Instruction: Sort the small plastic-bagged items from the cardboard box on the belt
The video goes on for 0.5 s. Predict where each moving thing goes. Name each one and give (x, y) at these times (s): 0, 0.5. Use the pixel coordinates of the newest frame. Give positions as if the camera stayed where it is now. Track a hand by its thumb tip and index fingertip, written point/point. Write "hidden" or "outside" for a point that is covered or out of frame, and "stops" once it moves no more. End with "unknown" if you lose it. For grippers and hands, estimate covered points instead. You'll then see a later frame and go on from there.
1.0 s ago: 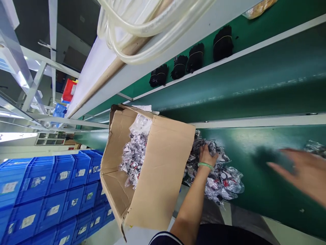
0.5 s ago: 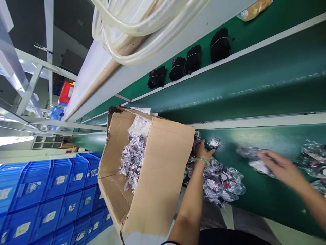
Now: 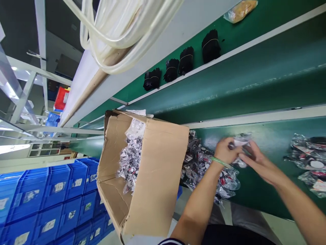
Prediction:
left hand: (238, 147)/(239, 145) (219, 181)/(219, 161)
right hand: (246, 154)/(250, 141) (258, 169)/(257, 154)

